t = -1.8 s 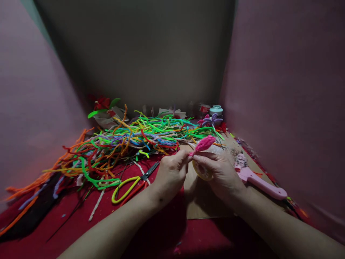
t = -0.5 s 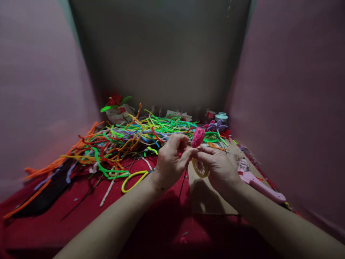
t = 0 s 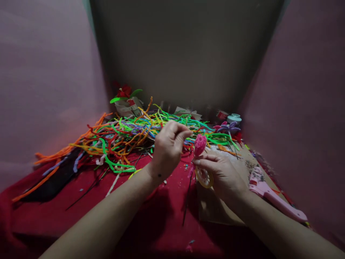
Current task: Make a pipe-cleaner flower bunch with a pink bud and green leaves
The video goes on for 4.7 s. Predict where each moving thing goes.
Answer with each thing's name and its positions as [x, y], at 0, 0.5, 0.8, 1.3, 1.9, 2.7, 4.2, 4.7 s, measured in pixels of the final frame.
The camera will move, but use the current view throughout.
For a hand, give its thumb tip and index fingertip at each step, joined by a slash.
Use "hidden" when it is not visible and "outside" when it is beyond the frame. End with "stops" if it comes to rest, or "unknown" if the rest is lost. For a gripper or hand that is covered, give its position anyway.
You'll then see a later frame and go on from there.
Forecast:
pink pipe-cleaner bud on wire stem: [199, 147] [203, 146] [205, 145] [205, 144] [204, 146] [208, 147] [205, 149] [205, 151]
left hand: [188, 130]/[188, 136] [160, 127]/[157, 137] [178, 147]/[171, 144] [189, 149]/[187, 157] [192, 158]/[187, 162] [198, 160]/[194, 170] [195, 163]/[193, 173] [198, 172]/[195, 173]
right hand: [194, 162]/[196, 165] [200, 160]/[201, 158] [200, 158]/[200, 155] [200, 157]/[198, 154] [198, 159]/[197, 156] [199, 161]/[199, 160] [194, 165]/[195, 164] [194, 165]/[195, 163]

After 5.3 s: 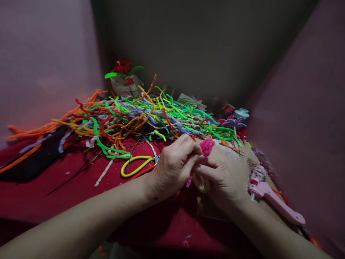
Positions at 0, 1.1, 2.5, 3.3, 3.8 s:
pink pipe-cleaner bud on wire stem: [206, 148] [203, 150] [210, 145] [215, 145] [219, 146]
roll of clear tape: [201, 182] [204, 182] [205, 174] [202, 172] [204, 175]
left hand: [201, 153]/[201, 158] [201, 151]/[206, 150] [156, 113]/[156, 122] [197, 157]/[195, 165] [202, 160]/[200, 167]
right hand: [193, 169]/[193, 167] [196, 163]/[195, 163] [203, 157]/[205, 154] [202, 159]/[202, 154] [201, 162]/[200, 155]

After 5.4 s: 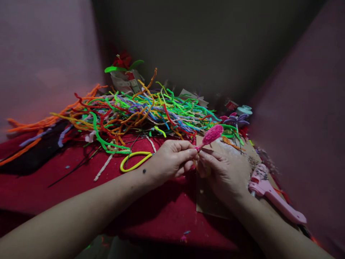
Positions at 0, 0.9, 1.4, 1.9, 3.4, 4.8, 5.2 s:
pink pipe-cleaner bud on wire stem: [211, 136] [217, 140] [219, 141] [217, 140] [202, 152] [199, 157] [198, 159]
roll of clear tape: [203, 168] [204, 169] [204, 168] [207, 169] [206, 186] [205, 190] [204, 191]
left hand: [200, 151]/[196, 162] [200, 158]/[197, 157] [201, 154]/[195, 164] [200, 155]/[199, 163] [215, 136]/[209, 140] [215, 143]/[209, 146] [210, 145]/[207, 150]
right hand: [199, 154]/[196, 161] [201, 154]/[201, 154] [200, 154]/[201, 153] [200, 155]/[201, 158] [190, 173]/[197, 182] [187, 179]/[194, 186] [187, 182]/[192, 186]

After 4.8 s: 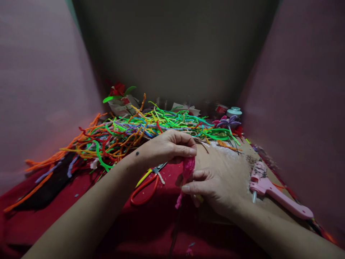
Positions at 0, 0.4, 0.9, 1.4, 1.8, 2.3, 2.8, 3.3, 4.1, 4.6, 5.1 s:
pink pipe-cleaner bud on wire stem: [188, 168] [187, 170] [188, 170] [187, 172] [187, 174] [210, 144] [210, 143] [210, 141] [210, 142] [210, 142] [211, 148]
roll of clear tape: [198, 199] [198, 200] [198, 201] [199, 202] [198, 204] [205, 171] [200, 171] [200, 169] stops
left hand: [198, 153]/[194, 157] [195, 156]/[193, 161] [196, 158]/[192, 161] [196, 160]/[201, 162] [203, 157]/[196, 159] [203, 168]/[199, 158] [188, 160]/[193, 163] [196, 157]/[195, 163] [191, 158]/[194, 162] [196, 157]/[194, 164] [191, 163]/[194, 168]
right hand: [181, 190]/[189, 196] [181, 193]/[187, 196] [181, 193]/[183, 195] [181, 195]/[186, 198] [180, 195]/[181, 197] [199, 155]/[197, 155] [195, 159]/[195, 157] [197, 158]/[197, 154] stops

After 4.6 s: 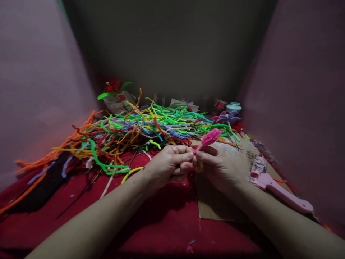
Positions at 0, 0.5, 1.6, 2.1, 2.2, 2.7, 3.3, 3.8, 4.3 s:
pink pipe-cleaner bud on wire stem: [210, 138] [210, 144] [211, 138] [210, 139] [209, 138] [203, 134] [205, 137] stops
left hand: [196, 154]/[193, 161] [190, 160]/[193, 165] [198, 156]/[197, 166] [192, 156]/[193, 162] [193, 155]/[194, 163] [192, 149]/[190, 156] [193, 153]/[193, 158] [193, 154]/[196, 162] [196, 158]/[193, 159]

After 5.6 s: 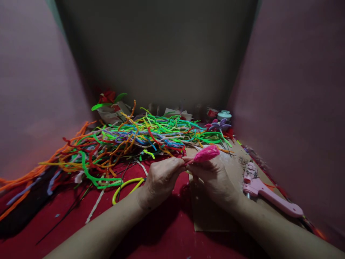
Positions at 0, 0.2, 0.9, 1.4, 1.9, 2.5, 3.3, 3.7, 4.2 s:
pink pipe-cleaner bud on wire stem: [205, 155] [205, 155] [212, 160] [211, 160] [209, 163] [207, 164] [204, 164] [202, 166] [203, 168]
scissors with yellow and red handles: [129, 188] [129, 188] [143, 188] [140, 179] [178, 205] [177, 206] [177, 215] [178, 217] [174, 216]
left hand: [185, 169]/[189, 168] [187, 170]/[190, 166] [136, 193]/[140, 192] [134, 189]/[143, 175] [162, 212]/[178, 186] [161, 215]/[177, 188] [163, 232]/[179, 201] [164, 232]/[178, 203] [161, 233]/[176, 200]
right hand: [187, 166]/[187, 162] [189, 165]/[187, 164] [194, 164]/[193, 159] [194, 163]/[193, 160] [195, 166]/[191, 161] [196, 167]/[190, 162] [199, 163]/[189, 160] [199, 165]/[189, 161] [199, 167]/[188, 163]

